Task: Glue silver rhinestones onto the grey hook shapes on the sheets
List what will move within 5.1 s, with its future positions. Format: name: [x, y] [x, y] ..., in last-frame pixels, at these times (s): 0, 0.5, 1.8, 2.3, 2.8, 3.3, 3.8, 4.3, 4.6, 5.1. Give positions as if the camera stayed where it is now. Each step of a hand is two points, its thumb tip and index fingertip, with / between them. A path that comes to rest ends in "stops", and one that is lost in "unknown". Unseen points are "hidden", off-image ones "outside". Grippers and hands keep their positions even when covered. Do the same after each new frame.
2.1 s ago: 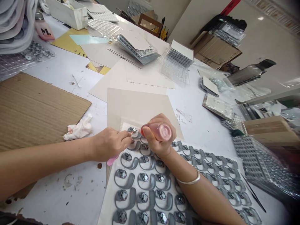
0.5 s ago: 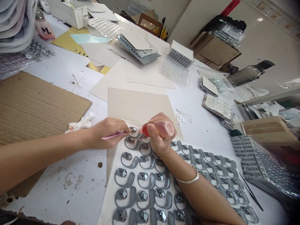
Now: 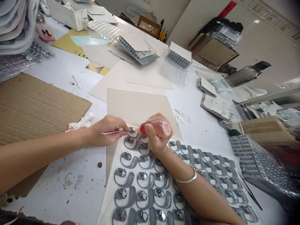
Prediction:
red glue squeeze bottle: [156, 129] [157, 129] [177, 127] [171, 127] [171, 127] [172, 128] [172, 127] [173, 129] [178, 131] [175, 130]
pink applicator stick: [115, 132] [115, 134] [136, 165] stops
left hand: [129, 132]/[129, 133] [127, 133]/[129, 134] [145, 150]/[149, 148] [146, 149]/[147, 148] [145, 149]/[147, 148] [145, 148]/[147, 148] [144, 147]/[147, 148] [145, 147]/[147, 148] [144, 148]/[147, 148] [142, 147]/[146, 148]
right hand: [146, 124]/[147, 128] [149, 122]/[150, 128] [170, 120]/[169, 127] [165, 121]/[164, 129] [165, 122]/[164, 130] [165, 122]/[164, 131] [165, 123]/[163, 131] [164, 124]/[163, 132] [170, 126]/[168, 133] [168, 125]/[166, 132]

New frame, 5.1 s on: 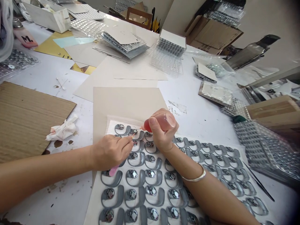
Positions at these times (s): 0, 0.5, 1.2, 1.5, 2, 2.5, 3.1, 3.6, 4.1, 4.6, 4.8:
red glue squeeze bottle: [159, 122] [158, 123] [158, 124] [157, 127] [156, 131] [158, 128] [157, 129] [157, 129] [162, 123] [169, 106] [169, 115]
pink applicator stick: [118, 164] [118, 163] [117, 162] [117, 158] [117, 147] [115, 138] [114, 133] [114, 132] [111, 135] [111, 134] [118, 156]
left hand: [126, 144]/[132, 144] [126, 143]/[132, 144] [127, 143]/[131, 144] [126, 142]/[131, 143] [128, 139]/[131, 140] [127, 136]/[129, 136] [127, 135]/[129, 135] [128, 135]/[129, 135] [127, 135]/[129, 134] [129, 134]/[129, 130] [130, 144]/[137, 143]
right hand: [150, 117]/[151, 126] [149, 117]/[149, 126] [147, 119]/[149, 128] [145, 123]/[148, 129] [143, 126]/[147, 131] [146, 124]/[150, 131] [145, 125]/[148, 131] [145, 126]/[148, 131] [154, 115]/[156, 123] [176, 90]/[173, 103] [170, 100]/[168, 112]

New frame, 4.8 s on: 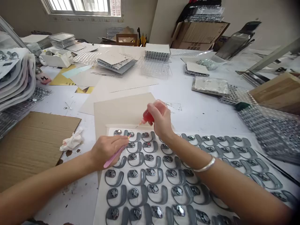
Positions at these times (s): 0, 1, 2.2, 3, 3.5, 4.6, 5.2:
red glue squeeze bottle: [152, 114] [150, 122] [149, 122] [150, 124] [145, 128] [148, 128] [143, 135]
pink applicator stick: [115, 156] [116, 161] [115, 159] [113, 180] [113, 178] [113, 179] [113, 182]
left hand: [125, 144]/[130, 142] [124, 147]/[128, 144] [124, 146]/[128, 144] [122, 159]/[128, 157] [120, 158]/[125, 157] [121, 159]/[127, 157] [122, 159]/[126, 157]
right hand: [149, 102]/[152, 112] [145, 118]/[146, 124] [144, 117]/[146, 123] [143, 117]/[146, 124] [139, 125]/[142, 127] [142, 121]/[145, 129] [136, 130]/[139, 136]

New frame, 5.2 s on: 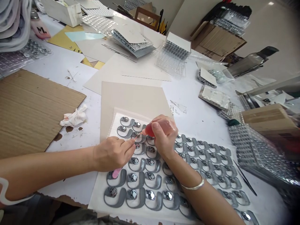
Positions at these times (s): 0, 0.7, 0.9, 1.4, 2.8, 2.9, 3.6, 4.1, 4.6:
red glue squeeze bottle: [159, 128] [159, 128] [159, 128] [159, 127] [160, 128] [160, 128] [162, 130] [162, 135] [162, 138]
right hand: [153, 122]/[153, 128] [153, 122]/[152, 130] [153, 122]/[151, 130] [155, 120]/[154, 128] [154, 121]/[153, 128] [154, 121]/[153, 128] [154, 123]/[154, 132] [151, 130]/[153, 134] [148, 133]/[151, 135]

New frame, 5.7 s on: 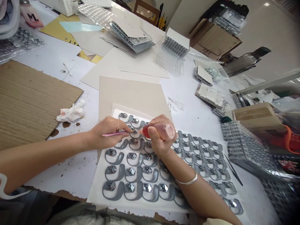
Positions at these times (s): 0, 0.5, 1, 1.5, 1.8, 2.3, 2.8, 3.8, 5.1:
red glue squeeze bottle: [159, 131] [158, 131] [162, 130] [169, 116] [168, 124] [158, 137] stops
pink applicator stick: [116, 134] [116, 134] [115, 134] [114, 142] [115, 168] [115, 179] stops
left hand: [128, 134]/[132, 133] [127, 134]/[131, 133] [128, 134]/[131, 133] [129, 140]/[133, 139] [128, 153]/[135, 154] [127, 156]/[132, 154] stops
right hand: [149, 127]/[150, 129] [149, 127]/[149, 129] [152, 126]/[152, 131] [171, 106]/[168, 118] [166, 112]/[166, 122] [151, 131]/[150, 136] [148, 131]/[149, 136] [148, 130]/[149, 135] [151, 128]/[151, 135]

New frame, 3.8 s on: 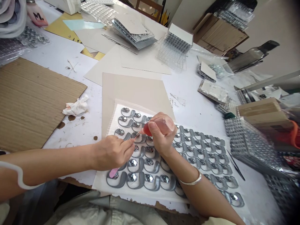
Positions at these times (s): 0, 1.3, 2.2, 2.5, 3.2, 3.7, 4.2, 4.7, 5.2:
red glue squeeze bottle: [158, 127] [160, 126] [160, 126] [161, 128] [162, 133] [162, 136] stops
pink applicator stick: [118, 166] [118, 166] [117, 166] [117, 164] [117, 157] [117, 152] [116, 145] [116, 140] [116, 139]
left hand: [130, 146]/[133, 145] [130, 147]/[133, 146] [130, 146]/[133, 146] [129, 146]/[133, 146] [127, 145]/[134, 145] [130, 144]/[133, 143] [128, 142]/[134, 141] [129, 140]/[132, 139] [129, 140]/[132, 139]
right hand: [150, 122]/[151, 127] [152, 120]/[153, 127] [152, 121]/[152, 128] [152, 123]/[152, 129] [150, 129]/[153, 133] [150, 132]/[153, 134] [150, 132]/[153, 135] [149, 132]/[152, 136] [149, 131]/[151, 134]

